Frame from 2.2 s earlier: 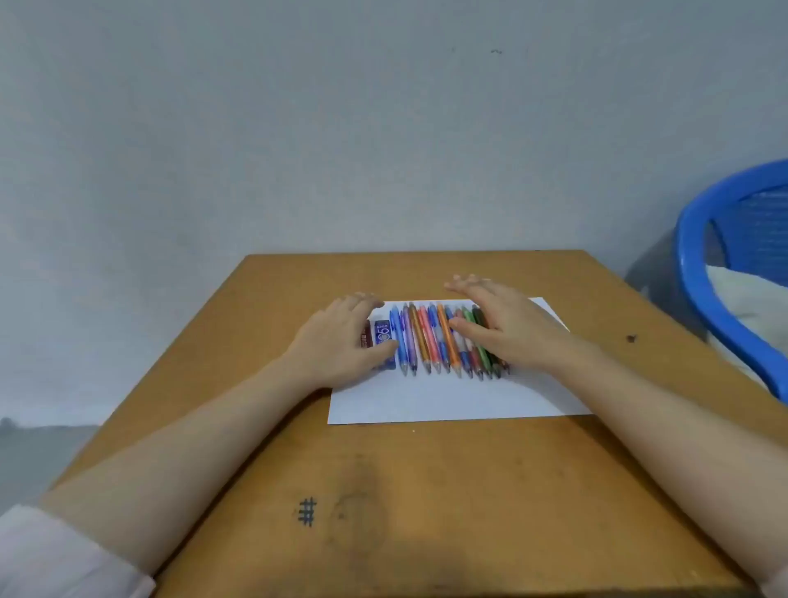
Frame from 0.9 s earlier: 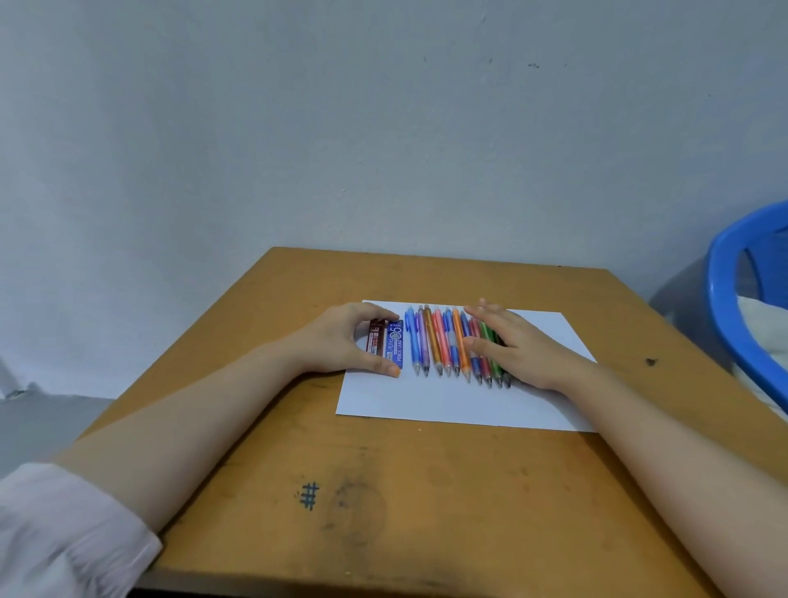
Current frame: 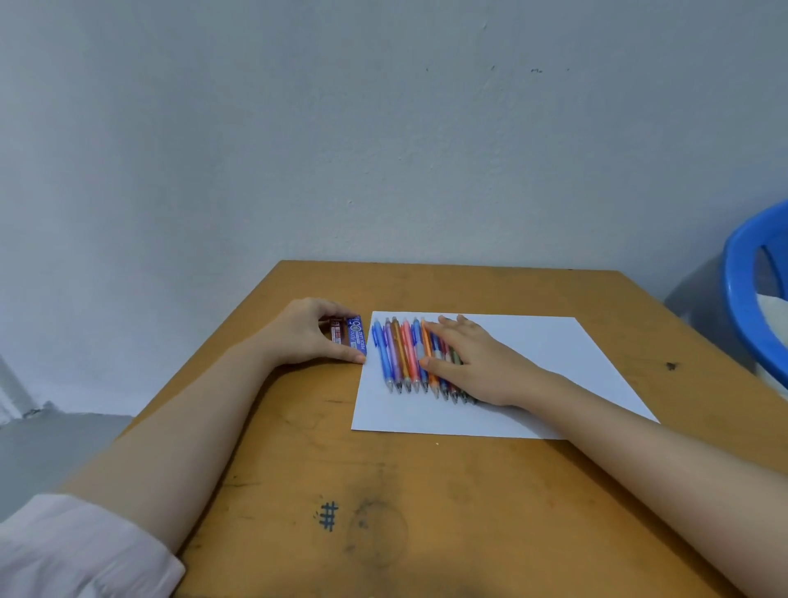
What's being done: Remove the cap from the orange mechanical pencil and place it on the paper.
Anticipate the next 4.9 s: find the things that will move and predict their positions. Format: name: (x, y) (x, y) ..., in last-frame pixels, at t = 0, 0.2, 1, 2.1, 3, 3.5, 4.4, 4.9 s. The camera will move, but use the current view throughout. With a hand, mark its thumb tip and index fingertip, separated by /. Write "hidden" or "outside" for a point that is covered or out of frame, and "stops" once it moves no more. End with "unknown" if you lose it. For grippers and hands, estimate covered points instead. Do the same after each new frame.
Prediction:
orange mechanical pencil: hidden hidden (470, 357) (470, 357) (470, 357) (470, 357) (469, 334) (484, 293)
blue lead case: (356, 335) (342, 334) (424, 308) (517, 360) (491, 357) stops
red lead case: (339, 333) (324, 330) (403, 310) (491, 362) (474, 359) stops
small clear pencil cap: hidden hidden hidden hidden hidden hidden (466, 284) (492, 262)
left hand: (374, 358)/(363, 315) (359, 356)/(350, 313) (434, 339)/(418, 275) (521, 379)/(500, 325) (484, 374)/(474, 332) (435, 342)/(430, 306) (428, 331)/(425, 312) (466, 319)/(462, 285)
right hand: (419, 357)/(424, 316) (404, 357)/(411, 317) (429, 310)/(426, 281) (520, 355)/(516, 339) (489, 367)/(483, 338) (454, 321)/(457, 302) (459, 312)/(457, 284) (487, 273)/(485, 262)

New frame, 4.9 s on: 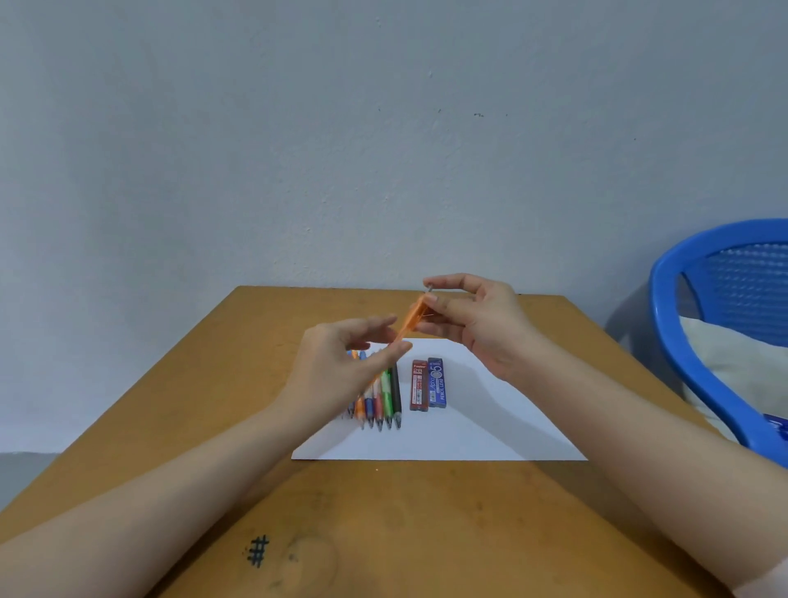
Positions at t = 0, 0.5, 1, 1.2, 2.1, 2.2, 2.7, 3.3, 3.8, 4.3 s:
orange mechanical pencil: (410, 321) (398, 345) (378, 345) (372, 341) (386, 357) (387, 360) (380, 356) (362, 345) (366, 344) (389, 340)
small clear pencil cap: (428, 290) (439, 324) (458, 326) (458, 356) (453, 368) stops
tiny pencil eraser: hidden hidden (416, 324) (409, 321) (429, 345) (431, 346) (442, 341) (460, 376) stops
left hand: (404, 344)/(400, 311) (391, 356)/(398, 335) (374, 354)/(380, 330) (367, 349)/(371, 326) (377, 373)/(390, 350) (379, 376)/(391, 352) (372, 372)/(385, 348) (362, 356)/(370, 333) (367, 354)/(375, 332) (389, 349)/(391, 329)
right hand: (425, 300)/(424, 290) (436, 328)/(435, 323) (458, 335)/(458, 331) (457, 357)/(458, 353) (438, 350)/(432, 335) (437, 348)/(431, 339) (450, 336)/(444, 339) (463, 371)/(461, 374) (465, 362)/(456, 364) (436, 329)/(435, 303)

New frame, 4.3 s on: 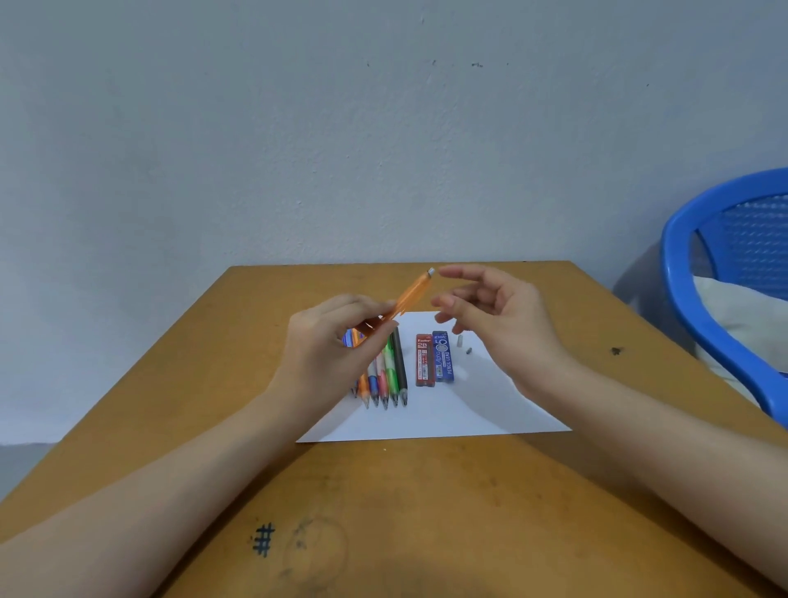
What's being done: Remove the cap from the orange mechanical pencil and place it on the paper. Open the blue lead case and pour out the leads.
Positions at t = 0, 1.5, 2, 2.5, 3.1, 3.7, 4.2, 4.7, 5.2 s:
orange mechanical pencil: (392, 313) (497, 386) (505, 388) stops
blue lead case: (443, 356) (443, 356) (443, 356) (443, 353) (434, 347) (411, 318) (402, 320) stops
left hand: (392, 323)/(393, 302) (394, 356)/(387, 321) (394, 356)/(387, 322) (394, 355)/(388, 321) (398, 331)/(398, 299) (405, 332)/(402, 301) (393, 334)/(395, 309) stops
right hand: (441, 300)/(439, 271) (482, 348)/(477, 342) (482, 333)/(477, 327) (422, 368)/(433, 323) (417, 326)/(424, 305) (448, 312)/(445, 289) (441, 330)/(437, 305) (445, 327)/(433, 308) (447, 321)/(436, 307)

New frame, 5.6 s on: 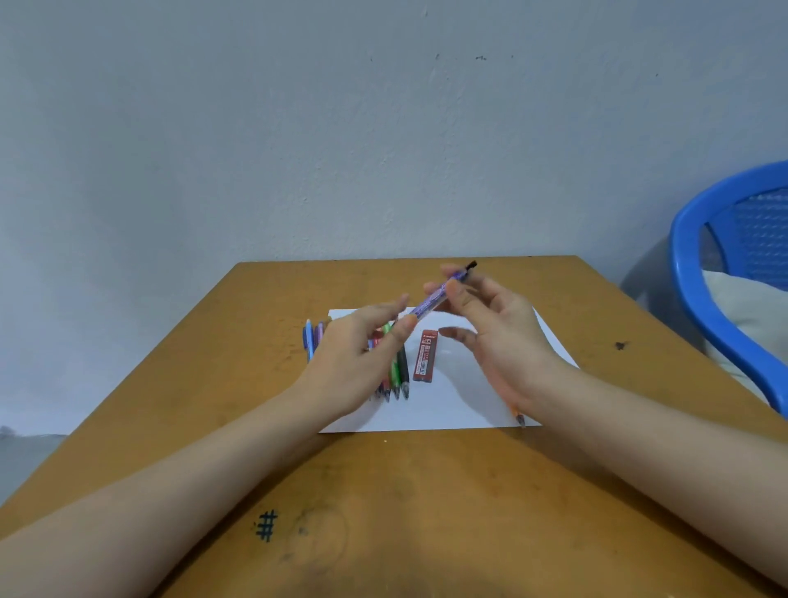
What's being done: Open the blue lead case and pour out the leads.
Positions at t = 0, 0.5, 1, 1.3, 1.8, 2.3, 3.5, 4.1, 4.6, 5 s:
blue lead case: (438, 296) (440, 310) (443, 307) (445, 308) (446, 306) (444, 304) (447, 308) (458, 300) (456, 309) (452, 313)
left hand: (414, 316)/(418, 301) (363, 285)/(416, 318) (356, 286)/(413, 318) (356, 287)/(412, 318) (369, 292)/(414, 316) (414, 332)/(410, 322) (374, 289)/(375, 286) (364, 288)/(369, 277) (373, 299)/(380, 287) (372, 301)/(379, 288)
right hand: (443, 287)/(437, 270) (455, 312)/(418, 274) (451, 303)/(429, 276) (455, 304)/(427, 278) (455, 302)/(427, 277) (451, 307)/(429, 276) (441, 315)/(429, 282) (448, 307)/(438, 255) (446, 306)/(440, 260) (451, 305)/(441, 267)

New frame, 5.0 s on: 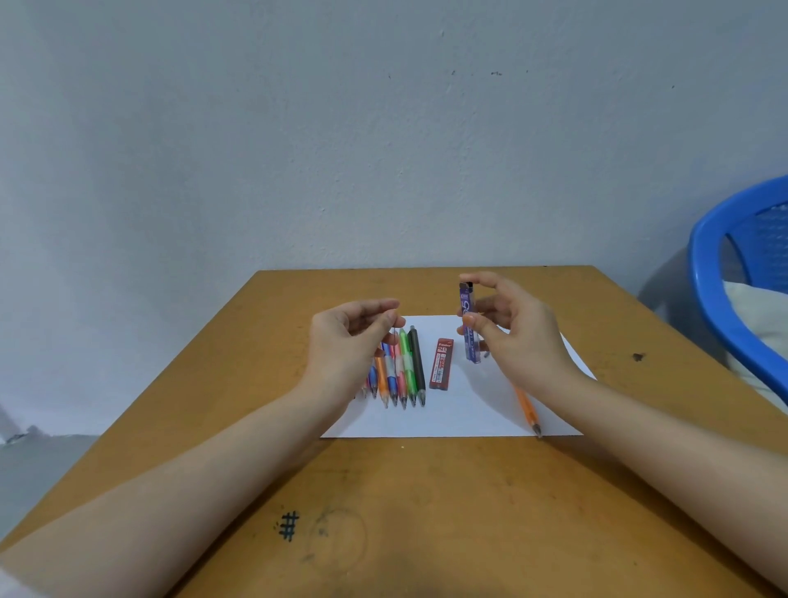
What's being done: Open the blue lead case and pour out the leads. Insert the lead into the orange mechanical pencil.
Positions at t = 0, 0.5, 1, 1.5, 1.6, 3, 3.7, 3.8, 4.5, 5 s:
orange mechanical pencil: (523, 399) (523, 399) (523, 399) (523, 399) (523, 399) (512, 373) (468, 347) (466, 347) stops
blue lead case: (469, 322) (454, 358) (462, 381) (460, 380) (459, 377) (454, 366) stops
thin pencil lead: hidden hidden hidden hidden hidden (401, 328) (402, 312) (402, 311) (404, 310) (408, 311)
left hand: (390, 309)/(397, 296) (390, 309)/(396, 298) (389, 310)/(395, 298) (388, 310)/(394, 299) (389, 309)/(395, 299) (389, 309)/(391, 300) (368, 285)/(368, 278) (367, 284)/(367, 278) (373, 289)/(371, 283) (376, 291)/(376, 286)
right hand: (467, 314)/(458, 276) (452, 346)/(452, 315) (458, 361)/(455, 353) (453, 389)/(456, 360) (451, 385)/(456, 358) (487, 348)/(484, 332) (449, 342)/(436, 324) (448, 341)/(437, 319) stops

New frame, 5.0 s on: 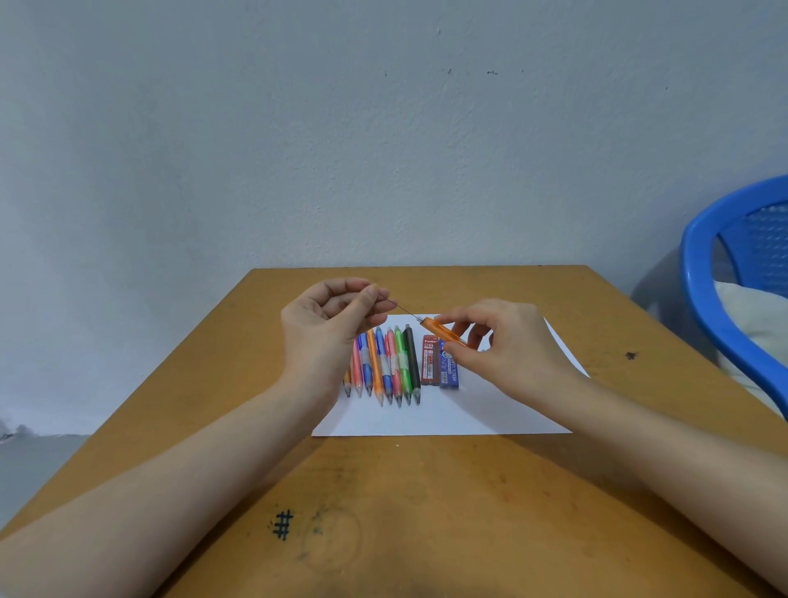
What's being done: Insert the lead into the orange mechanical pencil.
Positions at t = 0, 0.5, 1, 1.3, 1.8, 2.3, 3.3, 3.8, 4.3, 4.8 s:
orange mechanical pencil: (458, 342) (453, 338) (450, 338) (447, 336) (399, 334) (386, 316) (395, 346) (397, 354) (394, 348) (393, 346)
tiny pencil eraser: (481, 352) (481, 352) (481, 352) (481, 352) (481, 352) (481, 352) (439, 331) (438, 341) stops
left hand: (372, 290)/(371, 284) (395, 307)/(392, 301) (402, 309)/(405, 304) (411, 317)/(414, 308) (372, 283)/(379, 275) (380, 291)/(389, 277) (426, 342)/(428, 333) (427, 350)/(423, 338) (427, 345)/(423, 332) (425, 345)/(421, 332)
right hand: (445, 340)/(431, 314) (445, 342)/(430, 316) (441, 342)/(426, 314) (436, 341)/(423, 312) (478, 304)/(460, 290) (480, 346)/(474, 345) (446, 323)/(438, 326) (448, 331)/(443, 337) (444, 327)/(438, 328) (465, 338)/(454, 326)

